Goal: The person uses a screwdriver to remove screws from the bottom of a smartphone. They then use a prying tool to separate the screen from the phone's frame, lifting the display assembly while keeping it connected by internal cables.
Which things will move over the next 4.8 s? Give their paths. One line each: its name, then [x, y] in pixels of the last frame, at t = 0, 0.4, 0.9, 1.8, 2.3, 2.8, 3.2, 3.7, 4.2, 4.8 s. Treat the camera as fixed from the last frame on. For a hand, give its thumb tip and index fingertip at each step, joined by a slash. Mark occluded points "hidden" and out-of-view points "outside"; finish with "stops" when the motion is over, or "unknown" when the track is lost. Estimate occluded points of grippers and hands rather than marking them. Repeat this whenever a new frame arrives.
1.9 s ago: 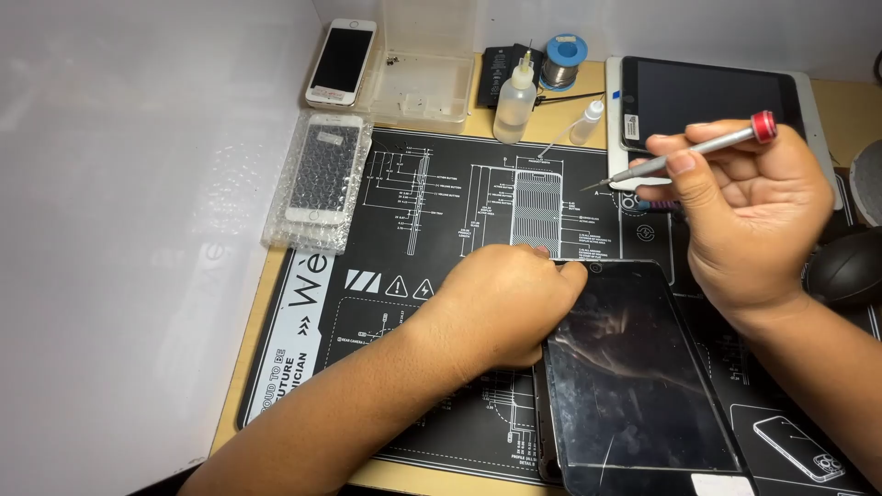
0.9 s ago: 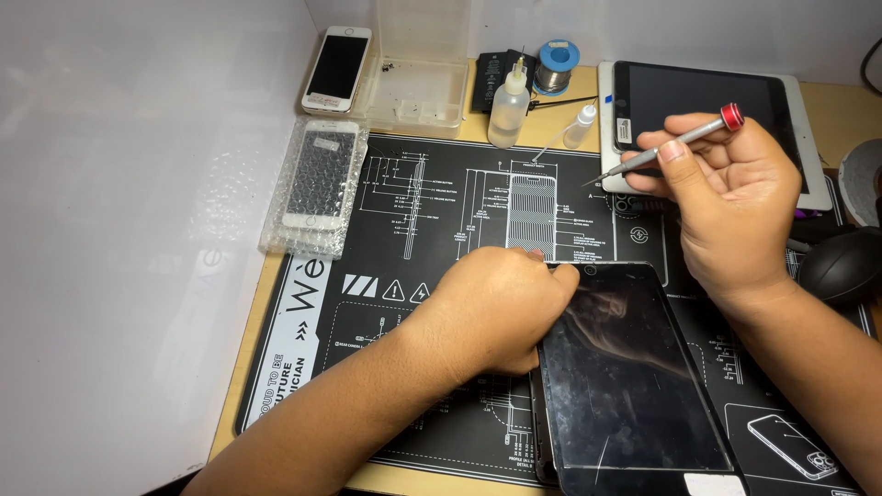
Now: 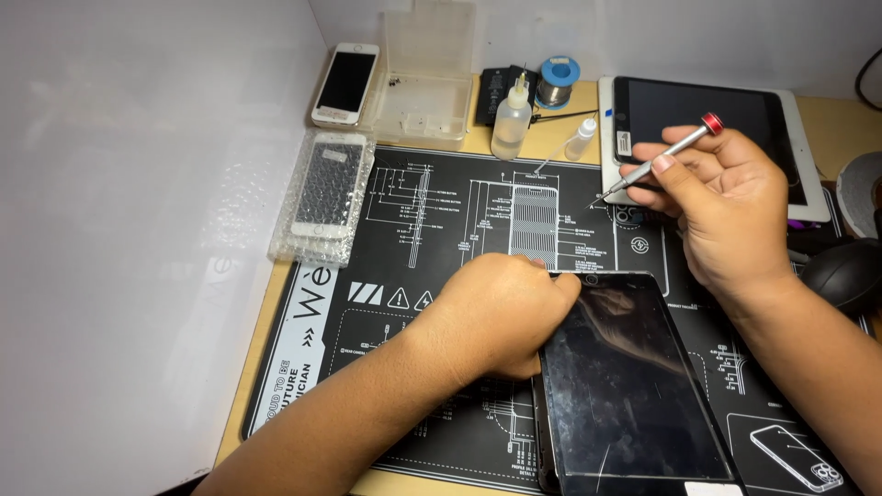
silver screwdriver with red cap: [659, 161] [649, 163] [682, 180] [738, 288] [726, 329] [722, 333] [719, 330] [714, 339] [728, 341] [722, 325]
black tablet with loose front glass: [631, 382] [632, 381] [632, 382] [626, 382] [619, 381] [615, 382] [616, 377] [605, 377] [601, 374] [599, 370]
left hand: [534, 346]/[544, 305] [534, 345]/[543, 304] [543, 345]/[542, 304] [533, 369]/[540, 301] [520, 379]/[534, 300] [524, 400]/[533, 305] [532, 414]/[528, 311] outside/[598, 282] outside/[633, 331] outside/[670, 368]
right hand: [658, 159]/[664, 138] [650, 169]/[660, 156] [677, 184]/[666, 162] [700, 305]/[733, 310] [671, 366]/[719, 338] [671, 371]/[716, 347] [671, 366]/[719, 342] [656, 377]/[706, 344] [662, 381]/[722, 354] [664, 359]/[717, 337]

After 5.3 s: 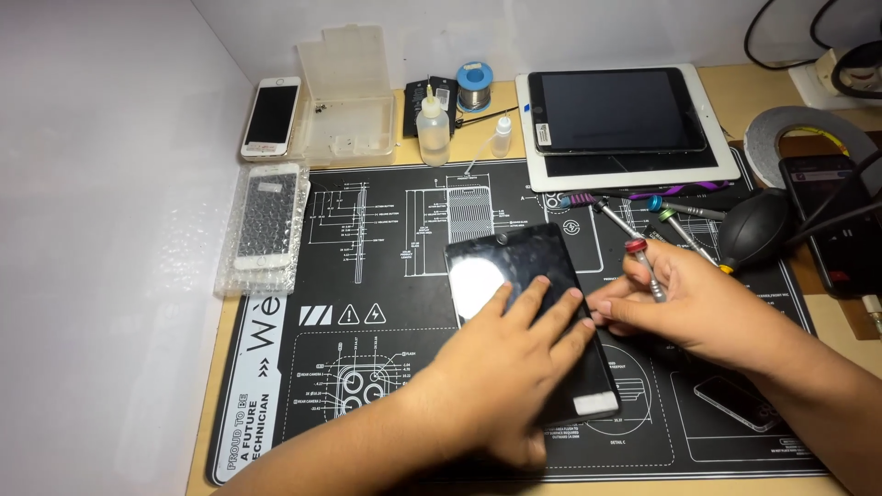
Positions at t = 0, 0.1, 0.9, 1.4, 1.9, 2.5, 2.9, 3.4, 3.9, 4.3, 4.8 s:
silver screwdriver with red cap: [652, 280] [645, 276] [634, 281] [732, 199] [710, 206] [730, 195] [713, 195] [715, 199] [710, 204] [700, 207] [685, 231]
black tablet with loose front glass: [531, 324] [523, 314] [516, 306] stops
left hand: [538, 455]/[594, 318] [536, 441]/[582, 311] [355, 263]/[367, 264] [392, 277]/[388, 284] [439, 255]/[435, 260] [592, 256]/[594, 247] [588, 261]/[575, 242] [385, 193]/[410, 197] [324, 187]/[325, 198] [334, 185]/[336, 190] [327, 181]/[330, 186]
right hand: [600, 304]/[650, 288] [597, 297]/[646, 282] [588, 296]/[637, 294] [760, 164]/[731, 193] [754, 189]/[716, 197] [787, 184]/[748, 180] [761, 181]/[731, 179] [757, 179]/[733, 182] [749, 185]/[721, 188] [737, 189]/[707, 194] [714, 217]/[688, 224]

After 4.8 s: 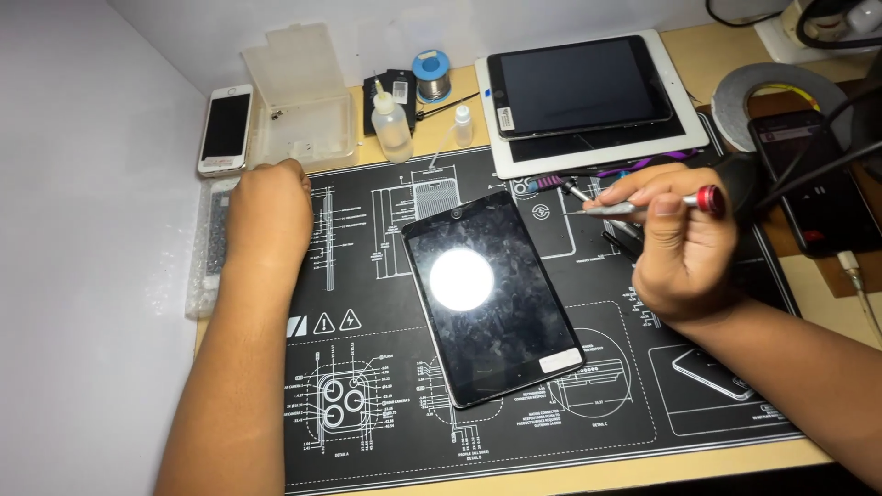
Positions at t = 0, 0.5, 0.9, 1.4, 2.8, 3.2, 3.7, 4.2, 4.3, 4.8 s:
silver screwdriver with red cap: [645, 207] [694, 163] [845, 76] [779, 142] [650, 268] [652, 267] [656, 252] [648, 224] stops
left hand: [290, 186]/[295, 190] [287, 201]/[291, 192] [297, 201]/[297, 194] [289, 200]/[302, 201] [324, 214]/[337, 221] [297, 206]/[310, 213] [309, 198]/[309, 207] [356, 228]/[358, 240] [357, 240]/[360, 251] [366, 242]/[353, 258]
right hand: [671, 189]/[647, 198] [688, 151]/[673, 155] [839, 73]/[810, 100] [761, 145]/[769, 139] [656, 281]/[621, 258] [659, 281]/[622, 258] [671, 257]/[648, 238] [664, 213]/[652, 207] [662, 215]/[649, 208] [661, 220]/[646, 213]

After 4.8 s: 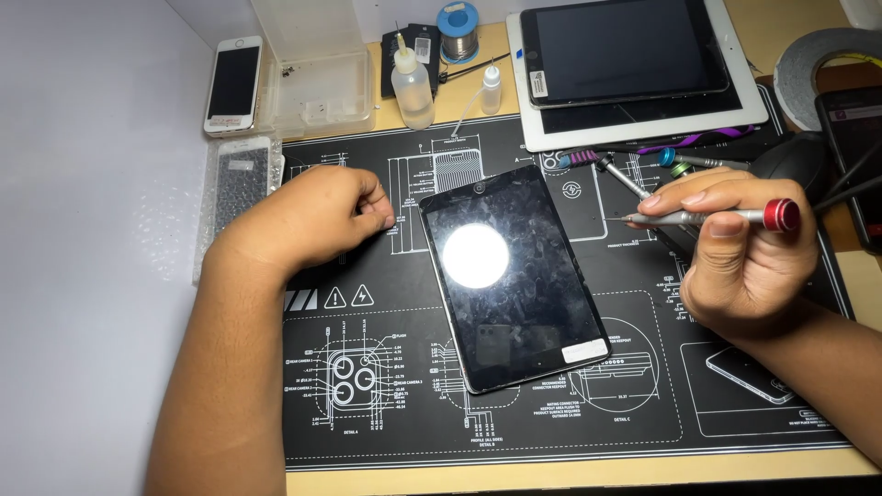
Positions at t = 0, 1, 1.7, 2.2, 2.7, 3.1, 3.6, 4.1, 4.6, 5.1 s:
silver screwdriver with red cap: [703, 218] [715, 224] [760, 208] [710, 205] [663, 223] [652, 224] [657, 220] [693, 207] stops
left hand: [384, 215]/[370, 232] [415, 170]/[410, 177] [612, 254]/[592, 249] [601, 253]/[579, 257] [579, 259]/[584, 262] [592, 258]/[582, 253] [590, 254]/[582, 252] [609, 275]/[591, 254] [608, 264]/[586, 258] [611, 273]/[593, 256]
right hand: [728, 209]/[706, 199] [738, 226]/[715, 215] [800, 198]/[764, 190] [729, 186]/[703, 190] [669, 203]/[644, 207] [661, 204]/[635, 206] [666, 194]/[640, 202] [715, 181]/[677, 189] [721, 182]/[682, 190] [712, 185]/[675, 193]

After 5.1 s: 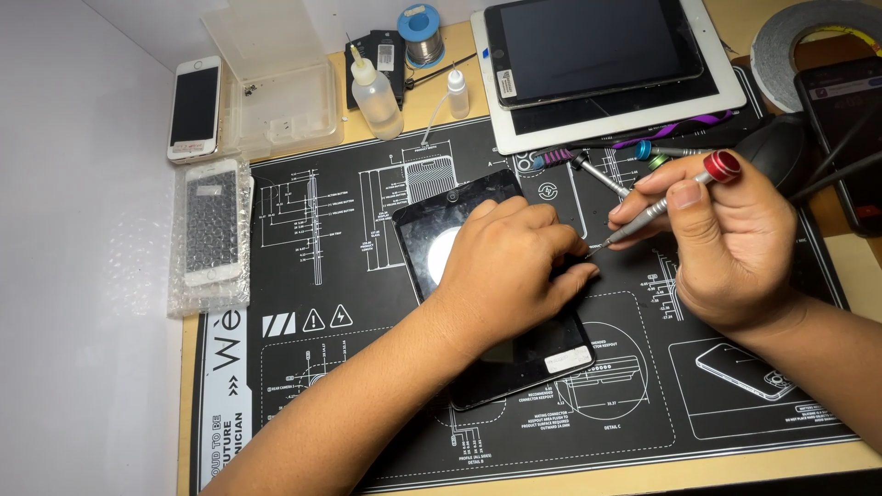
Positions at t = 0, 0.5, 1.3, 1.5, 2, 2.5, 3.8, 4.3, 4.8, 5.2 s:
silver screwdriver with red cap: [663, 207] [707, 204] [761, 281] [759, 283] [762, 276] [745, 275] [716, 193] [714, 182] [715, 172] [722, 163]
left hand: [591, 274]/[572, 257] [595, 247]/[574, 247] [627, 275]/[605, 274] [625, 275]/[604, 274] [621, 270]/[603, 271] [624, 269]/[602, 272] [571, 397]/[567, 265] [546, 400]/[575, 303] [566, 393]/[586, 299] [568, 391]/[582, 300]
right hand: [681, 181]/[646, 189] [682, 203]/[743, 128] [695, 278]/[701, 270] [696, 286]/[720, 262] [692, 281]/[808, 262] [678, 282]/[859, 263] [678, 193]/[813, 135] [673, 185]/[797, 121] [682, 168]/[806, 102] [691, 156]/[811, 90]

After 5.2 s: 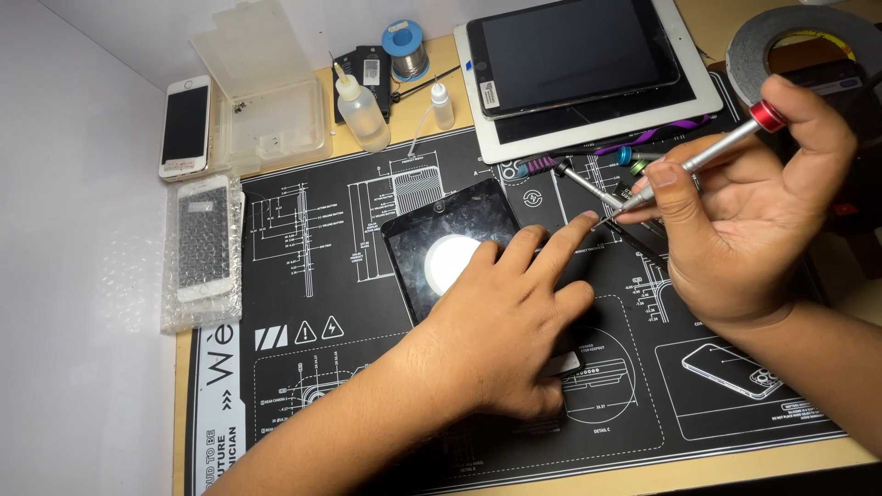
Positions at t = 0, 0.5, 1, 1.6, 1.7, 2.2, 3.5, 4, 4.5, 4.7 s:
silver screwdriver with red cap: [689, 167] [656, 158] [631, 184] [629, 199] [626, 204] [644, 243] [625, 270] [628, 263] [636, 238] [638, 226]
black tablet with loose front glass: [478, 295] [478, 295] [478, 295] [478, 295] [478, 295] [478, 295] [481, 285] [482, 289] [484, 282] [481, 275]
left hand: [554, 395]/[564, 303] [558, 393]/[563, 306] [566, 389]/[559, 311] [569, 389]/[554, 311] [567, 389]/[556, 307] [573, 382]/[565, 296] [595, 358]/[566, 274] [348, 233]/[397, 208] [373, 267]/[405, 216] [376, 258]/[404, 217]
right hand: [660, 160]/[767, 95] [640, 159]/[700, 86] [628, 186]/[650, 119] [612, 202]/[613, 185] [605, 216]/[602, 205] [607, 250]/[608, 270] [619, 307]/[606, 336] [622, 298]/[571, 333] [628, 267]/[570, 302] [620, 245]/[558, 259]

